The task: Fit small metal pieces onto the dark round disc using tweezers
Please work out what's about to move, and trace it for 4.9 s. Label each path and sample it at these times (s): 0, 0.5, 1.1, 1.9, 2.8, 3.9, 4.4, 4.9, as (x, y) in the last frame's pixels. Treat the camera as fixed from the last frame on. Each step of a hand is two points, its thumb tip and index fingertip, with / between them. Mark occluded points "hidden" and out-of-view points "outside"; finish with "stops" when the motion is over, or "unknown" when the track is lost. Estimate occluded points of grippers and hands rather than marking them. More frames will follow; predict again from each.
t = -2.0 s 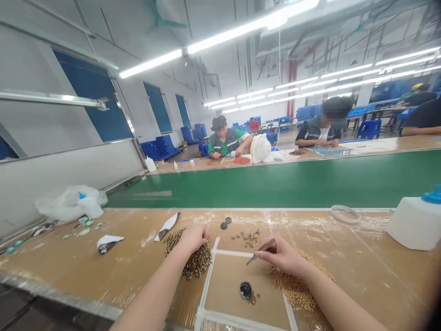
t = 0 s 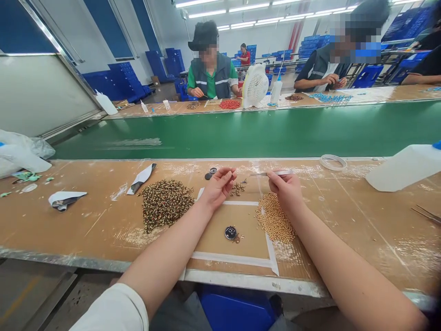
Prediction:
metal tweezers: (271, 173) (273, 172) (275, 172) (264, 178) (264, 179) (278, 170) (287, 168) (299, 164)
small gold metal cap: (234, 173) (236, 173) (246, 182) (246, 190) (247, 191) hidden hidden hidden
left hand: (232, 174)/(228, 170) (235, 177)/(232, 172) (245, 182)/(246, 184) (249, 193)/(248, 185) (249, 192)/(246, 186) (251, 193)/(250, 191) (244, 181)/(239, 177) (246, 172)/(239, 170)
right hand: (268, 172)/(270, 178) (269, 171)/(270, 179) (273, 169)/(273, 177) (259, 178)/(263, 186) (259, 179)/(265, 187) (275, 166)/(278, 179) (285, 161)/(284, 172) (299, 160)/(292, 168)

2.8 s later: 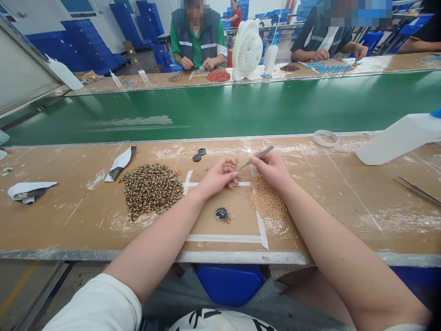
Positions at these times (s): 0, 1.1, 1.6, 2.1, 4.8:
metal tweezers: (255, 158) (269, 147) (279, 145) (292, 140) (180, 113)
left hand: (239, 173)/(236, 166) (241, 173)/(240, 171) (233, 161)/(228, 158) (236, 152)/(228, 149) (105, 156)/(105, 168)
right hand: (250, 158)/(256, 167) (267, 143)/(270, 157) (277, 137)/(275, 149) (292, 135)/(284, 145) (165, 98)/(168, 102)

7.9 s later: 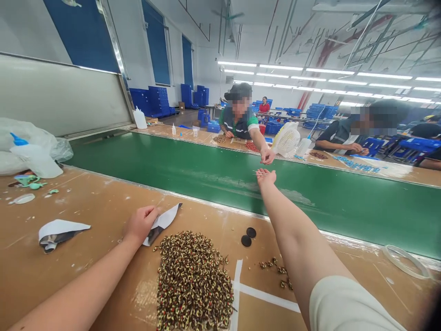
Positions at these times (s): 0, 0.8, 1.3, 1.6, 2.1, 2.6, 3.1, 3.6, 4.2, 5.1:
metal tweezers: hidden (264, 225) (315, 259) (362, 291) outside outside (370, 290) (369, 291) (377, 300) (379, 304)
left hand: (160, 209)/(150, 221) (162, 212)/(155, 222) (180, 230)/(175, 243) (229, 280)/(216, 285) (257, 302)/(257, 298) (295, 320)/(286, 311) (322, 287)/(315, 269) (326, 291)/(320, 282) (330, 295)/(323, 285) (326, 296)/(322, 288)
right hand: (263, 164)/(261, 166) (248, 204)/(251, 213) outside (269, 327)/outside outside outside (365, 290)/(348, 276) (382, 285)/(351, 280) (380, 296)/(352, 289) (379, 299)/(351, 291)

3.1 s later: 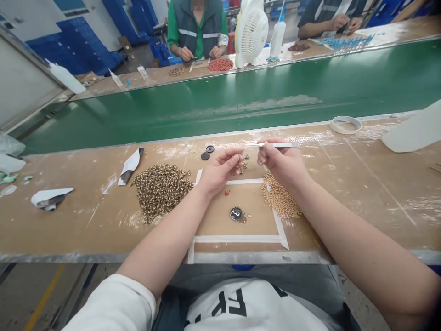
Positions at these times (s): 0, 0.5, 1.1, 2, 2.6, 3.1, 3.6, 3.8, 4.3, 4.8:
metal tweezers: (271, 145) (269, 146) (272, 149) (272, 151) (270, 152) (270, 152) (268, 152) (266, 153) (272, 166) (267, 242)
small gold metal cap: hidden (244, 156) (244, 158) (242, 160) (241, 161) (241, 159) (241, 161) (241, 161) (239, 167) (243, 222)
left hand: (240, 159)/(241, 152) (240, 159)/(241, 157) (241, 160)/(240, 158) (240, 163)/(241, 160) (241, 163)/(237, 158) (241, 162)/(237, 158) (242, 162)/(238, 159) (241, 161)/(239, 159) (232, 151)/(233, 163) (227, 195)/(222, 189)
right hand: (264, 146)/(260, 144) (275, 136)/(261, 145) (271, 144)/(260, 151) (269, 146)/(258, 152) (267, 148)/(257, 153) (266, 149)/(258, 155) (268, 147)/(258, 154) (268, 146)/(258, 154) (263, 164)/(256, 169) (260, 241)/(249, 237)

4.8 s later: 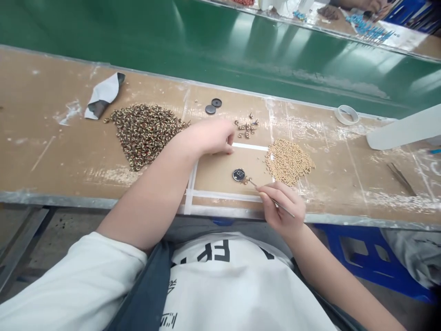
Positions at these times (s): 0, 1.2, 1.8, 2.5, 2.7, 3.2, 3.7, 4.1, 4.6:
metal tweezers: (272, 199) (261, 195) (292, 180) (316, 101) (315, 106) (316, 108) (268, 153) (287, 167) (262, 181)
small gold metal cap: (250, 180) (242, 182) (257, 170) (294, 102) (297, 108) (277, 112) (244, 160) (252, 159) (246, 172)
left hand: (231, 154)/(229, 147) (230, 148)/(233, 145) (231, 150)/(235, 146) (258, 128)/(257, 129) (260, 132)/(260, 132) (260, 128)/(260, 127) (259, 126)/(256, 124) (259, 130)/(259, 128) (261, 131)/(260, 131)
right hand: (263, 198)/(256, 193) (253, 191)/(248, 190) (289, 172)/(277, 176) (333, 86)/(315, 100) (330, 93)/(316, 105) (316, 102)/(303, 111) (260, 161)/(257, 167) (270, 170)/(265, 168) (261, 186)/(255, 182)

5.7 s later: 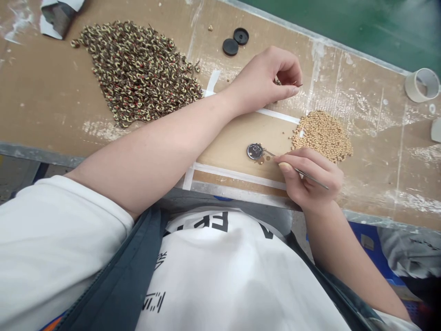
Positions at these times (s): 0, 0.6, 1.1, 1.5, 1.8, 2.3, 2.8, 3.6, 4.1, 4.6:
metal tweezers: (296, 169) (302, 166) (404, 66) (386, 66) (388, 63) (397, 67) (390, 69) (371, 78) (369, 78) (401, 71)
small gold metal cap: (263, 150) (266, 147) (341, 44) (327, 63) (333, 60) (334, 62) (329, 68) (313, 82) (312, 84) (302, 87)
small red bead: (300, 86) (300, 85) (295, 78) (306, 67) (299, 66) (312, 67) (311, 68) (304, 85) (304, 88) (300, 88)
left hand: (295, 90)/(298, 91) (295, 90)/(297, 89) (292, 84)/(296, 80) (303, 77)/(307, 71) (299, 70)/(303, 69) (309, 73)/(310, 71) (305, 75)/(311, 69) (300, 90)/(308, 83) (301, 92)/(306, 88) (294, 93)/(303, 90)
right hand: (280, 169)/(275, 164) (286, 164)/(280, 162) (393, 51)/(359, 66) (389, 52)/(359, 68) (403, 46)/(367, 65) (402, 50)/(364, 71) (392, 53)/(355, 73) (368, 60)/(333, 85) (363, 61)/(329, 88) (388, 55)/(353, 86)

